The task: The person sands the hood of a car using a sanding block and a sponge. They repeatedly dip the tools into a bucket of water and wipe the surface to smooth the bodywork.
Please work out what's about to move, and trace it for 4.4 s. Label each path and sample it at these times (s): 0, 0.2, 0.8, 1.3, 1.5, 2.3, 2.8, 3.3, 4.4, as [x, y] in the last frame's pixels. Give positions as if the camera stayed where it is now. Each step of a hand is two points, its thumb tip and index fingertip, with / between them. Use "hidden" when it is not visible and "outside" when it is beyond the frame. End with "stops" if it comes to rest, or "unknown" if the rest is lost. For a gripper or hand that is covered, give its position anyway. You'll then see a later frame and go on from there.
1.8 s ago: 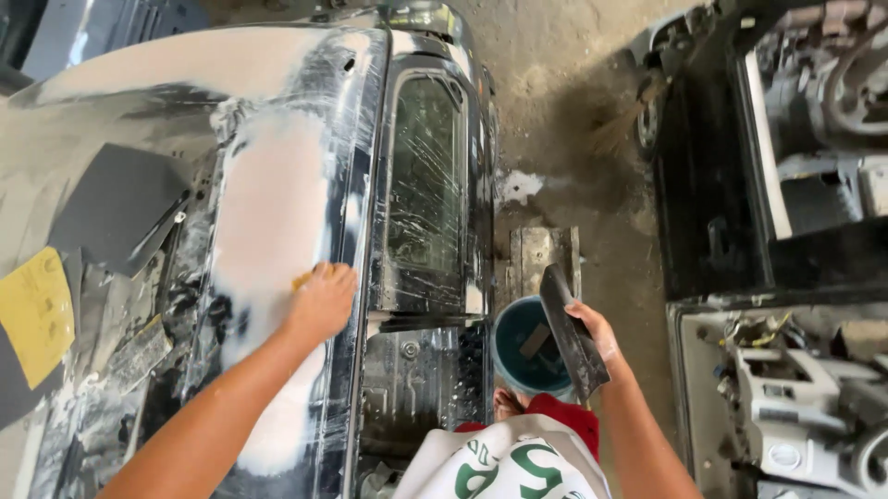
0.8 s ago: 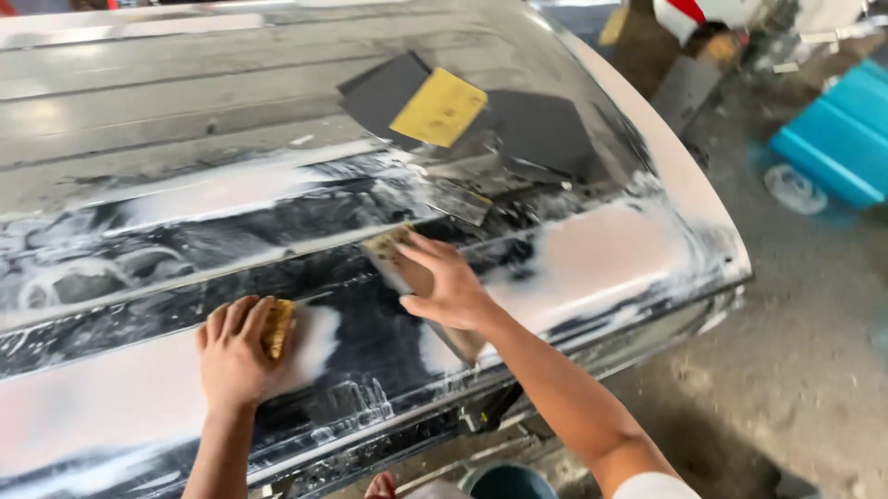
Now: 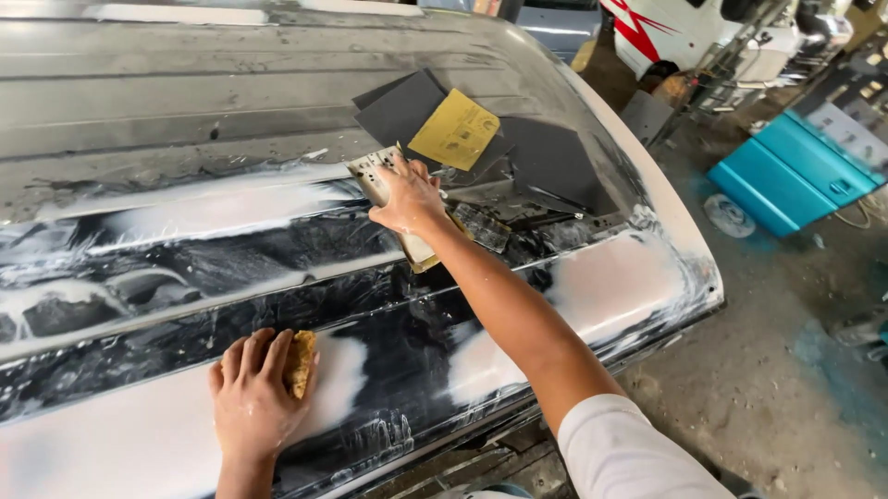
yellow sponge: [298, 363] [296, 360] [296, 359] [300, 361] [299, 361] [237, 361] [416, 472] [464, 494] outside
cream rectangular sanding board: [397, 205] [398, 213] [406, 213] [403, 212] [403, 207] [480, 196] stops
yellow-backed sandpaper piece: [422, 263] [423, 266] [441, 275] [441, 275] [441, 275] [378, 236] [466, 399] outside outside
left hand: [313, 357]/[288, 334] [310, 352]/[286, 331] [311, 357]/[288, 331] [315, 357]/[291, 334] [312, 357]/[288, 334] [287, 371]/[297, 351] [420, 427]/[435, 416] [495, 491]/outside outside
right hand: [372, 215]/[376, 166] [374, 212]/[386, 178] [487, 237]/[493, 216] [407, 240]/[444, 221] [424, 219]/[431, 223] [421, 220]/[425, 191] [490, 400]/[508, 339] outside/[534, 487] outside

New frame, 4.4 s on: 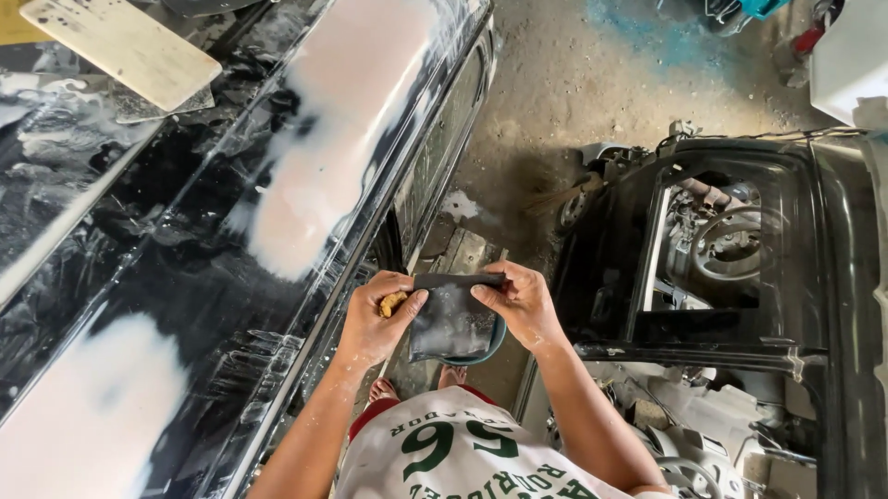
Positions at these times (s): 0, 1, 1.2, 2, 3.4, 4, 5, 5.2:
yellow sponge: [391, 302] [382, 300] [387, 306] [368, 306] [383, 333] [349, 299] [396, 301] [404, 301]
yellow-backed sandpaper piece: [452, 316] [442, 310] [445, 312] [431, 291] [445, 312] [442, 328] [460, 305] [482, 291]
left hand: [424, 296]/[423, 295] [412, 287]/[403, 289] [415, 290]/[407, 294] [394, 280]/[388, 291] [403, 322]/[400, 328] [420, 300]/[415, 302] [416, 313]/[409, 312] [421, 305]/[420, 303]
right hand: [470, 288]/[476, 281] [473, 283]/[475, 290] [473, 276]/[473, 288] [466, 282]/[466, 291] [462, 282]/[461, 277] [438, 292]/[441, 288] [476, 291]/[486, 287] [492, 286]/[502, 281]

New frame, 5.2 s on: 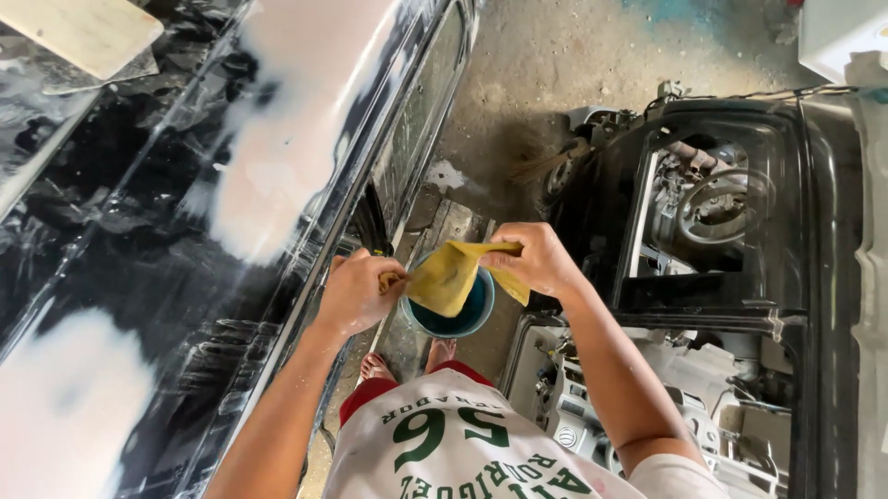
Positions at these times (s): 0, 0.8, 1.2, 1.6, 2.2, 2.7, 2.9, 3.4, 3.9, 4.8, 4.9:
yellow sponge: [387, 281] [367, 258] [180, 239] outside [426, 317] [424, 300] [425, 298] [436, 289] [451, 277] [438, 256] [440, 251]
yellow-backed sandpaper piece: [468, 270] [510, 257] [522, 252] [473, 293] [471, 317] [471, 304] [470, 299] [470, 287] [475, 262] [466, 252] [465, 252]
yellow-backed sandpaper piece: hidden [429, 267] [279, 202] outside hidden hidden hidden hidden hidden hidden hidden
dark sanding block: hidden hidden hidden hidden [462, 288] [459, 283] [458, 281] [455, 276] [477, 267] [474, 253] [475, 252]
left hand: [405, 285]/[404, 283] [395, 258]/[393, 258] [221, 212]/[219, 216] outside [434, 308]/[438, 304] [450, 303]/[449, 303] [450, 297]/[445, 301] [458, 283]/[451, 287] [471, 281]/[460, 272] [456, 255]/[448, 253] [455, 258]/[450, 243]
right hand: [479, 263]/[489, 258] [535, 232]/[531, 243] [551, 229]/[554, 234] [494, 264]/[498, 270] [475, 309]/[484, 309] [448, 325]/[451, 328] [452, 310]/[452, 312] [475, 283]/[479, 282] [485, 267]/[491, 265] [476, 260]/[474, 252] [481, 251]/[474, 246]

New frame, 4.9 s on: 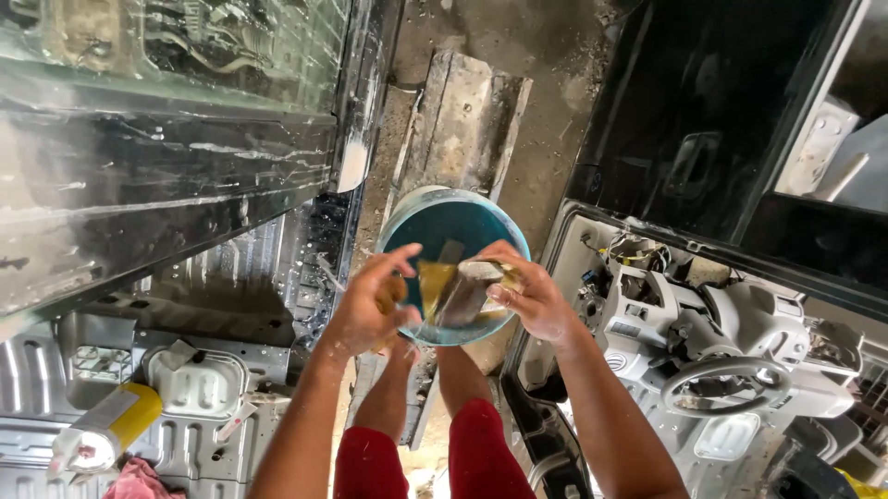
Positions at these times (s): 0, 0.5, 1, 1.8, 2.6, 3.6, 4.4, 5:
yellow sponge: [390, 294] [407, 356] [397, 364] [438, 327] hidden [435, 320] [443, 410] outside
yellow-backed sandpaper piece: [447, 288] [423, 259] [412, 273] [439, 266] hidden [467, 310] [512, 410] outside
dark sanding block: [470, 290] [426, 275] [421, 287] [447, 269] hidden [466, 312] [510, 413] outside
left hand: [423, 321]/[416, 252] [434, 301]/[431, 288] [431, 309]/[434, 288] [456, 273]/[455, 279] [431, 242]/[422, 249] [469, 316]/[456, 296] [475, 388]/[456, 363] outside
right hand: [485, 288]/[470, 267] [421, 318]/[432, 266] [417, 328]/[423, 285] [453, 299]/[448, 270] [459, 248]/[473, 246] [468, 319]/[481, 291] [571, 447]/[570, 431] outside

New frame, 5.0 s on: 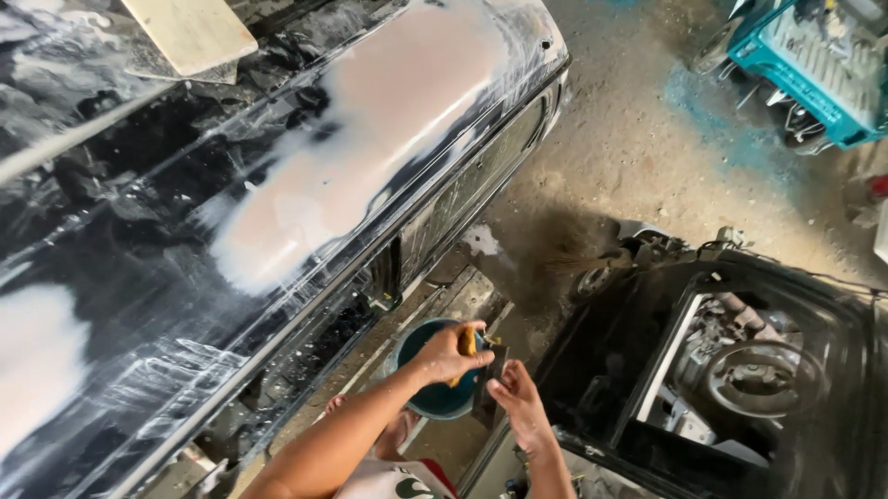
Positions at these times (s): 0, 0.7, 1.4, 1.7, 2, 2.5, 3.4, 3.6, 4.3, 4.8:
yellow sponge: [465, 347] [195, 134] [202, 137] [203, 133] [203, 131] [204, 132] [197, 128] [170, 110] [133, 80] [132, 85]
yellow-backed sandpaper piece: [491, 366] [353, 261] [293, 276] [283, 278] [316, 244] [274, 281] [356, 172] [199, 257] [161, 248] [318, 143]
dark sanding block: [491, 363] [362, 243] [305, 264] [295, 267] [329, 234] [286, 268] [359, 166] [210, 260] [177, 249] [326, 143]
left hand: [492, 355]/[483, 325] [214, 134]/[203, 93] [223, 131]/[207, 94] [223, 132]/[206, 93] [225, 132]/[203, 92] [229, 132]/[205, 92] [225, 128]/[192, 86] [198, 110]/[173, 73] [168, 82]/[139, 46] [172, 88]/[138, 48]
right hand: [490, 380]/[503, 377] [362, 231]/[389, 224] [310, 245]/[349, 240] [296, 244]/[341, 239] [318, 219]/[359, 217] [273, 258]/[318, 251] [352, 169]/[376, 148] [221, 272]/[236, 232] [196, 290]/[152, 251] [327, 174]/[309, 131]

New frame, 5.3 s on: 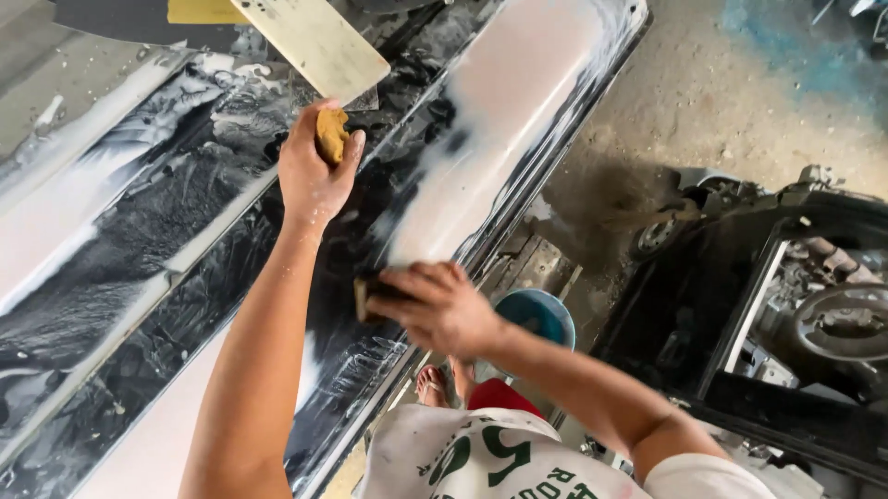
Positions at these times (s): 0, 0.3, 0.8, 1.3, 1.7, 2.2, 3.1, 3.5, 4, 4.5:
yellow sponge: [332, 134] [332, 134] [337, 138] [343, 138] [346, 141] [349, 145] [355, 148] stops
yellow-backed sandpaper piece: [369, 299] [369, 309] [462, 209] [467, 184] [472, 189] [454, 172] [467, 75] [471, 82] [497, 39] [494, 39]
dark sanding block: [379, 297] [379, 309] [466, 205] [471, 179] [476, 183] [451, 130] [483, 46] [487, 48] [512, 5] [510, 5]
left hand: [362, 132]/[335, 102] [366, 132]/[338, 101] [367, 139]/[343, 107] [377, 148]/[346, 105] [379, 148]/[351, 105] [377, 153]/[353, 109] [381, 154]/[362, 114] stops
right hand: [402, 318]/[368, 305] [408, 329]/[374, 318] [471, 232]/[473, 209] [459, 197]/[478, 163] [461, 201]/[479, 170] [439, 138]/[445, 107] [478, 25]/[503, 15] [480, 26]/[507, 19] outside outside

